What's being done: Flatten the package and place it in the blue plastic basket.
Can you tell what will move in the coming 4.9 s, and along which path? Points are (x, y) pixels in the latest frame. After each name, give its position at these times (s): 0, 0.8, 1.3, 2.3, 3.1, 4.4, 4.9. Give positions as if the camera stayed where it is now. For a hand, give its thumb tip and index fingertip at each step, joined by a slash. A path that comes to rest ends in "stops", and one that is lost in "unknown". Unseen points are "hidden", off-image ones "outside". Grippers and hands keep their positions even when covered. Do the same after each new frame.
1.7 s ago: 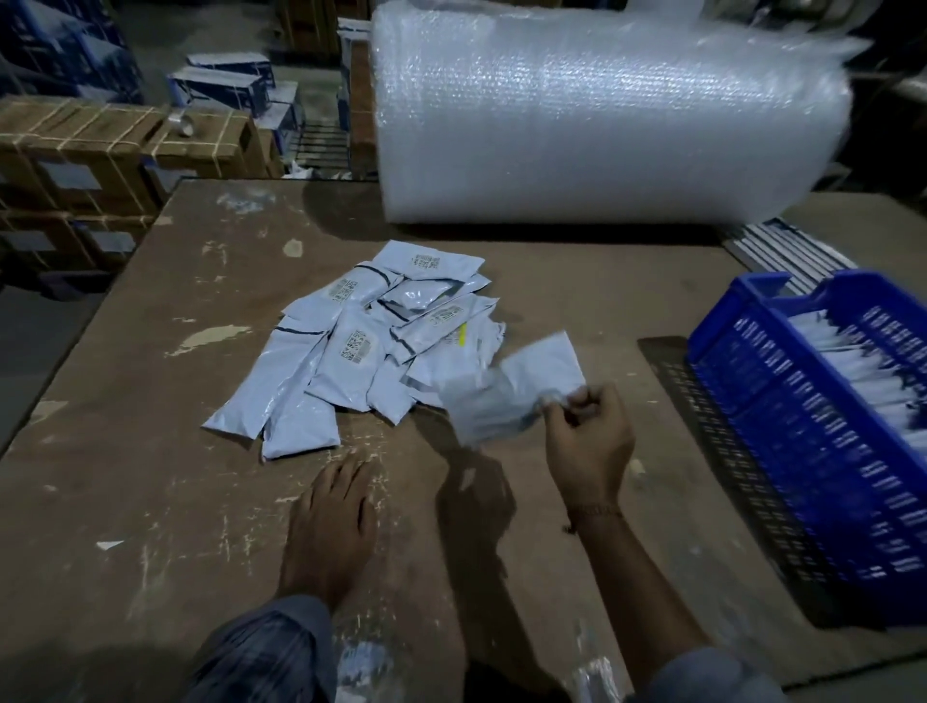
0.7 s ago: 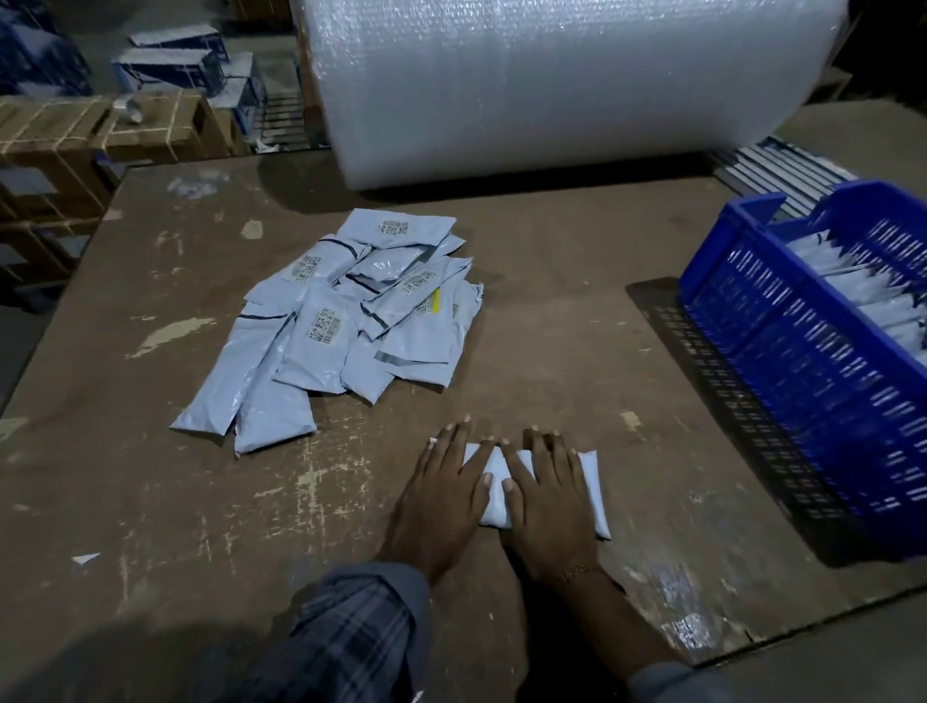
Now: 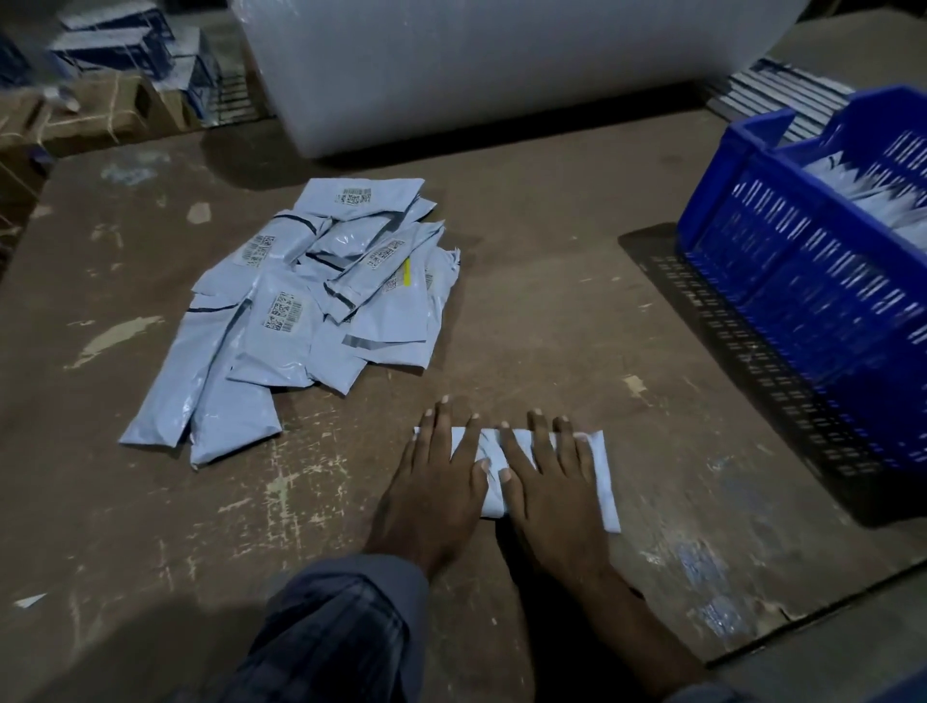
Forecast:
white package with yellow mark: (514, 475) (514, 476) (512, 482) (526, 483) (565, 403) outside outside
left hand: (475, 461)/(468, 418) (483, 482)/(495, 438) (498, 491)/(471, 424) (489, 466)/(475, 420) (536, 413)/(516, 420) outside outside
right hand: (515, 470)/(513, 429) (531, 443)/(533, 406) (541, 515)/(551, 426) (538, 479)/(531, 433) (601, 450)/(646, 411) outside outside

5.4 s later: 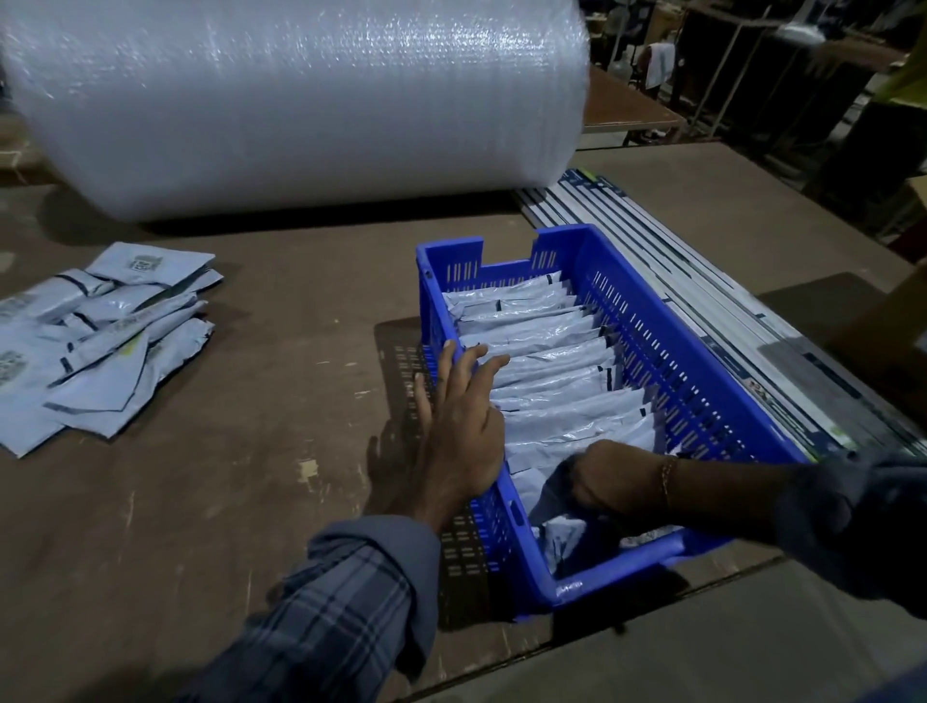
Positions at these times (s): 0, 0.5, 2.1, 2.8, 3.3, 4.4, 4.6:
white package with yellow mark: (579, 519) (585, 498) hidden hidden hidden hidden hidden
white package with yellow mark: (109, 378) (109, 378) (109, 378) (96, 376) (83, 418) (129, 564) (138, 562)
left hand: (482, 403)/(506, 355) (484, 405)/(508, 357) (30, 538)/(23, 523) unknown
right hand: (617, 511)/(608, 500) (558, 476)/(558, 457) (121, 484)/(144, 467) (91, 400)/(106, 394) (85, 468)/(93, 463) (141, 570)/(172, 544) (146, 558)/(175, 505)

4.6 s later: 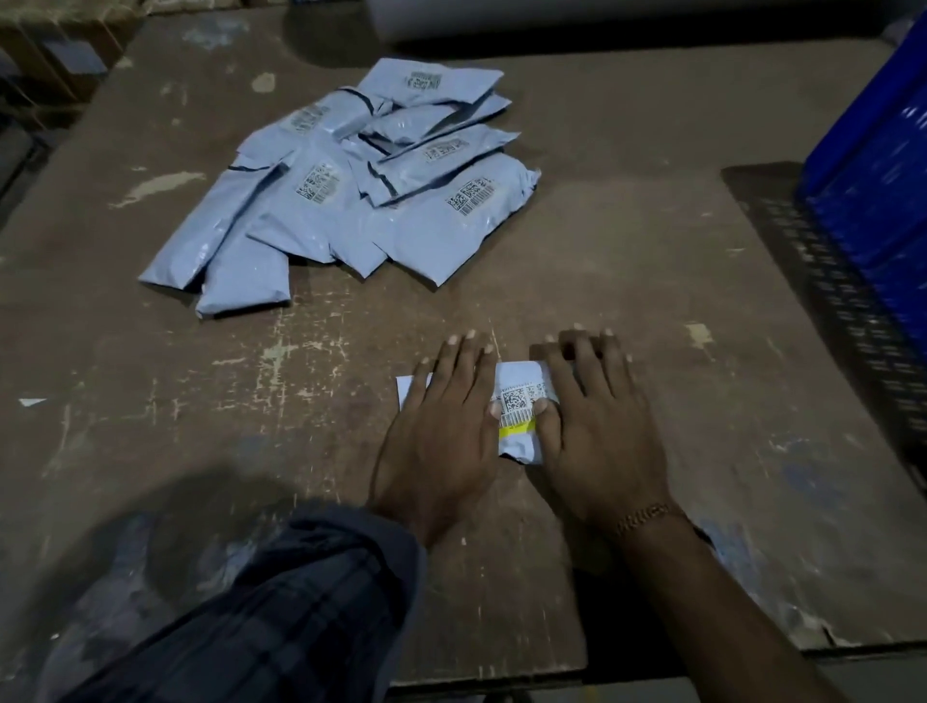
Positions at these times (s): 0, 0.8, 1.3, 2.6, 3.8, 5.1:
white package with yellow mark: (516, 409) (512, 406) (516, 410) (508, 397) (826, 241) outside
left hand: (488, 398)/(480, 350) (486, 398)/(484, 343) (487, 395)/(483, 342) (498, 426)/(493, 362) (591, 345)/(560, 318) (828, 347)/(777, 296)
right hand: (549, 404)/(556, 351) (543, 416)/(549, 362) (552, 406)/(569, 353) (541, 396)/(541, 344) (794, 362)/(810, 322) outside

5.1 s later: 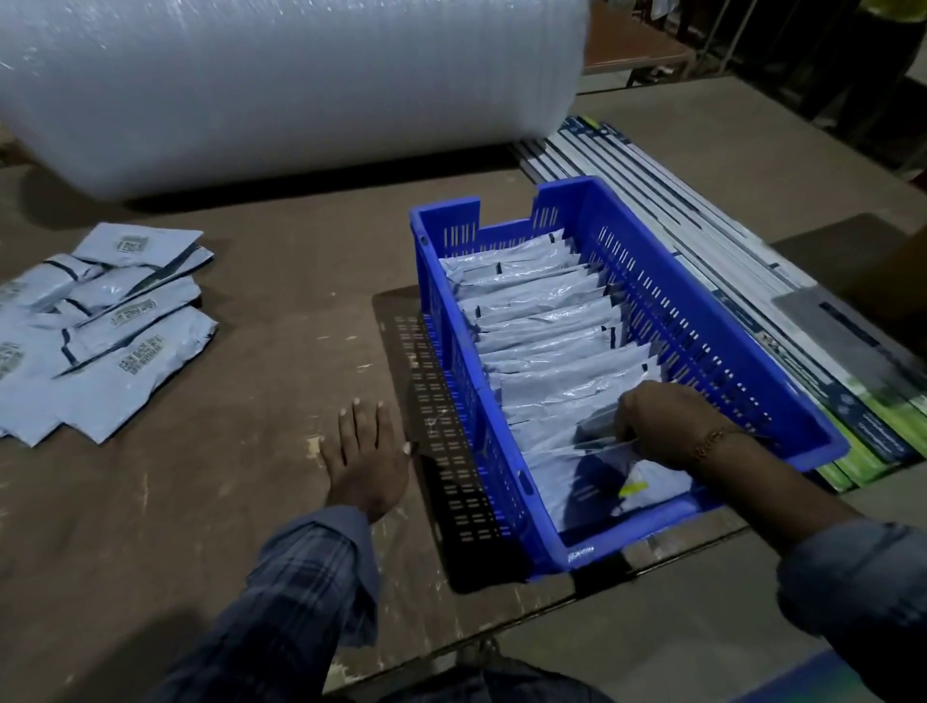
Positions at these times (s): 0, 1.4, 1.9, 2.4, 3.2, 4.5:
white package with barcode: (138, 370) (138, 370) (142, 417) (147, 475) (140, 530) (151, 530)
left hand: (405, 439)/(379, 403) (57, 524)/(8, 490) unknown
right hand: (631, 430)/(615, 428) (117, 458)/(119, 435) unknown

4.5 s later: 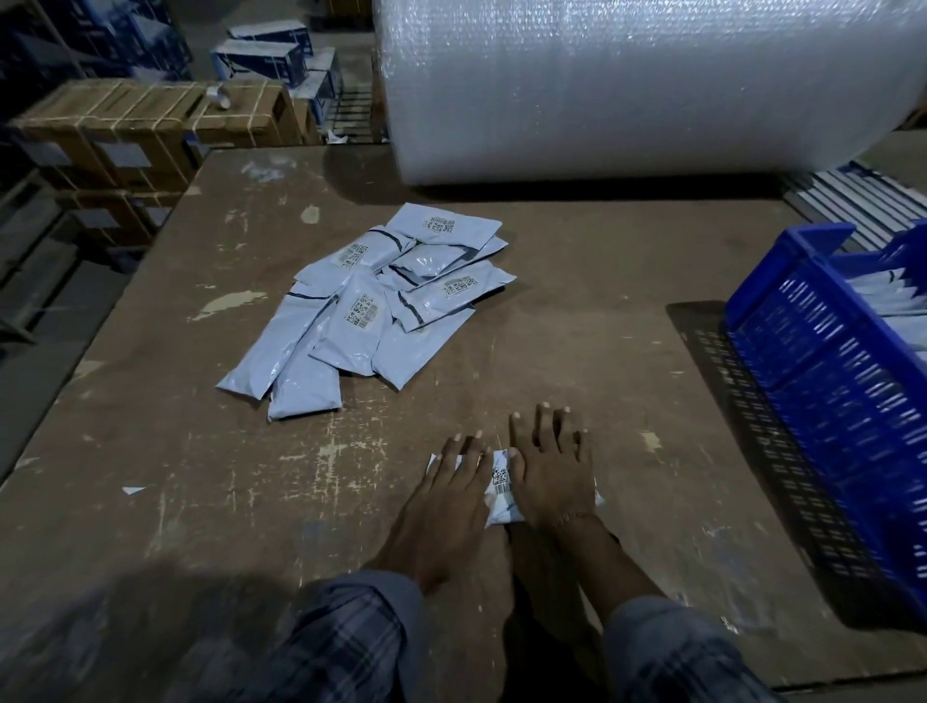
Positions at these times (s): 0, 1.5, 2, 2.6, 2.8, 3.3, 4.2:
white package with barcode: (507, 487) (503, 492) (522, 496) (733, 474) (906, 416) outside outside
left hand: (485, 495)/(485, 453) (480, 473)/(465, 430) (486, 478)/(474, 434) (682, 442)/(660, 443) (826, 399)/(804, 388) outside outside
right hand: (519, 454)/(524, 425) (525, 491)/(525, 452) (534, 514)/(538, 475) (763, 496)/(768, 466) outside outside outside

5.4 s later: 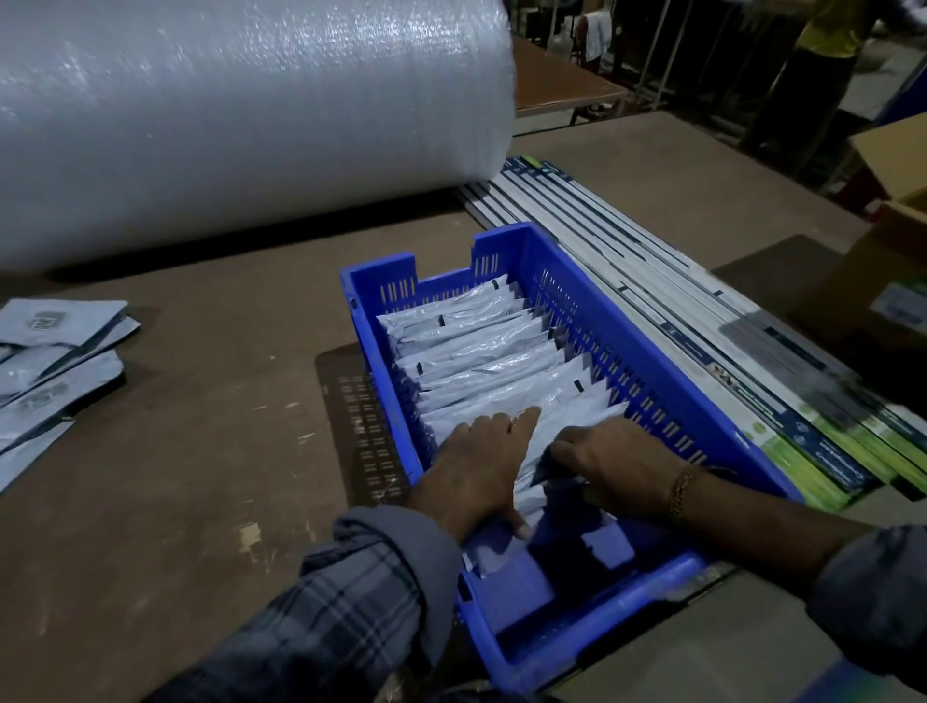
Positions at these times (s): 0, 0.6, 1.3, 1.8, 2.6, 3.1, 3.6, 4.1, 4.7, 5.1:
white package with barcode: (547, 490) (562, 512) hidden hidden hidden hidden hidden hidden hidden hidden
white package with black stripe: (51, 396) (51, 396) (51, 396) (51, 396) (45, 417) (67, 534) (107, 657) (119, 668) (138, 658) (145, 655)
left hand: (519, 530)/(534, 402) (508, 509)/(520, 402) (124, 537)/(102, 503) outside outside outside outside (69, 662)/(103, 605) (88, 641)/(109, 582) (94, 632)/(119, 576)
right hand: (578, 477)/(558, 453) (602, 464)/(624, 443) (256, 480)/(280, 462) (5, 524)/(8, 502) (59, 452)/(79, 455) (57, 551)/(78, 550) outside/(98, 690) outside/(114, 632) (110, 678)/(129, 610) (109, 679)/(139, 614)

